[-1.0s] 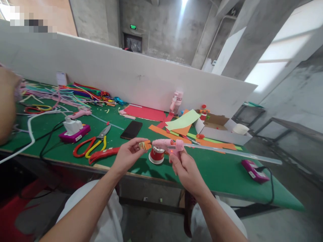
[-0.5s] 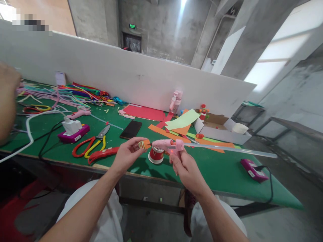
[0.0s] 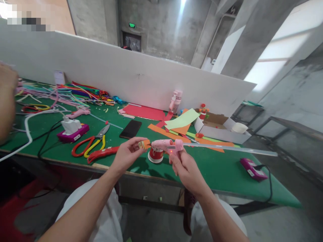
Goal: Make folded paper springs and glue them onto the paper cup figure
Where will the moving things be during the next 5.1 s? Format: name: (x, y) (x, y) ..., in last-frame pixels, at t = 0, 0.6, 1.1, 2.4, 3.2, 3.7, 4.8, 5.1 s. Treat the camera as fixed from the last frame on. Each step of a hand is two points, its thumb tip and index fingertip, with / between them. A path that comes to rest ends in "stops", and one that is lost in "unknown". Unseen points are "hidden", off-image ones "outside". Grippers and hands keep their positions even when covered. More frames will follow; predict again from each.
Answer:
pink hot glue gun: (170, 145) (176, 144) (202, 145) (213, 159) stops
orange and green folded paper spring: (144, 144) (146, 143) (133, 134) (147, 144) (154, 147) stops
red and white paper cup figure: (156, 155) (156, 155) (156, 155) (152, 151) (162, 151) stops
left hand: (149, 147)/(147, 140) (149, 146)/(147, 140) (138, 139)/(135, 133) (145, 146)/(152, 142) (148, 147)/(154, 145) (150, 148)/(156, 146) (153, 153)/(160, 146) (154, 150)/(158, 144)
right hand: (171, 152)/(169, 159) (177, 147)/(172, 150) (199, 146)/(208, 160) (159, 153)/(161, 144) (158, 155)/(162, 145) (158, 155)/(162, 145) (157, 151)/(160, 142) (157, 152)/(160, 142)

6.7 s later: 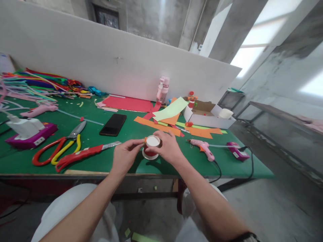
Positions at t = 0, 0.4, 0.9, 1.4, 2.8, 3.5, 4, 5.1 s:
left hand: (143, 143)/(145, 141) (145, 144)/(145, 142) (144, 145)/(146, 144) (145, 145)/(146, 144) (144, 144)/(146, 143) (145, 144)/(147, 143) (146, 143)/(145, 142) (117, 130)/(120, 137)
right hand: (145, 147)/(151, 137) (150, 152)/(152, 140) (149, 150)/(151, 140) (150, 149)/(151, 140) (151, 147)/(151, 140) (151, 147)/(151, 140) (150, 148)/(151, 138) (191, 135)/(183, 145)

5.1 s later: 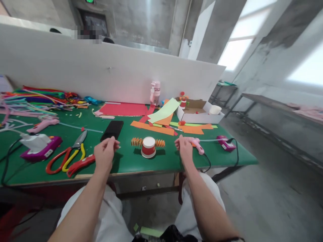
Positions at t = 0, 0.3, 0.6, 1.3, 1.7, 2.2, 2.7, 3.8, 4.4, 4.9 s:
orange and green folded paper spring: (137, 142) (137, 142) (137, 142) (137, 142) (137, 141) (145, 153) (158, 152) hidden (165, 147) (165, 147)
left hand: (115, 136)/(119, 142) (136, 156)/(139, 159) (139, 159)/(140, 162) (136, 156)/(140, 149) (136, 156)/(140, 149) (126, 151)/(129, 150) (131, 154)/(135, 148) (118, 158)/(123, 156) (118, 146)/(119, 144) (128, 139)/(128, 134)
right hand: (180, 134)/(175, 143) (161, 155)/(162, 160) (162, 155)/(162, 159) (154, 154)/(156, 150) (152, 156)/(155, 150) (155, 159)/(162, 145) (166, 150)/(164, 144) (148, 151)/(149, 136) (174, 120)/(168, 122) (150, 149)/(150, 140)

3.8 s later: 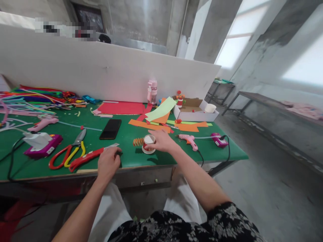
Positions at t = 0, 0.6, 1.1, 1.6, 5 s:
left hand: (117, 154)/(122, 152) (117, 143)/(118, 141) (126, 136)/(126, 132) (120, 158)/(123, 149) (119, 155)/(121, 150)
right hand: (145, 147)/(146, 133) (169, 118)/(164, 120) (147, 146)/(147, 137) (183, 162)/(181, 168) (225, 118)/(222, 116)

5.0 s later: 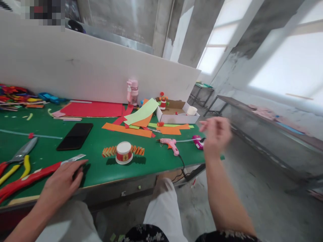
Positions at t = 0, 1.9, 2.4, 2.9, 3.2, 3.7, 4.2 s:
orange and green folded paper spring: (139, 151) (139, 151) (139, 151) (139, 151) (139, 151) (139, 150) (141, 135)
red and white paper cup figure: (124, 153) (124, 153) (124, 153) (124, 153) (124, 153) (123, 151) (127, 136)
orange paper rectangle: (170, 130) (143, 144) (127, 178) (111, 179) (100, 178) (74, 183) (78, 181)
right hand: (203, 122)/(200, 120) (152, 137)/(152, 136) (128, 172)/(131, 167) (162, 176)/(161, 179) (158, 167)/(156, 167) (117, 177)/(119, 159) (123, 157)/(128, 145)

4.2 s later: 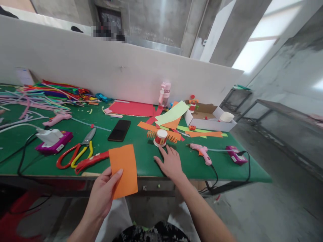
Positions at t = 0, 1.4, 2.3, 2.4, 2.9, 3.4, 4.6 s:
orange paper rectangle: (124, 171) (156, 193) (156, 188) (156, 189) (156, 184) (161, 179) (166, 165)
red and yellow scissors: (81, 147) (81, 147) (81, 147) (81, 147) (81, 147) (81, 147) (87, 140)
left hand: (125, 168)/(123, 162) (157, 180)/(156, 179) (160, 180)/(158, 184) (161, 183)/(160, 186) (156, 176)/(152, 181) (151, 172)/(145, 175) (93, 141)/(95, 141)
right hand: (155, 157)/(159, 146) (155, 186)/(154, 184) (153, 181)/(159, 165) (153, 185)/(160, 166) (162, 188)/(166, 189) (169, 180)/(172, 184) (170, 167)/(168, 165)

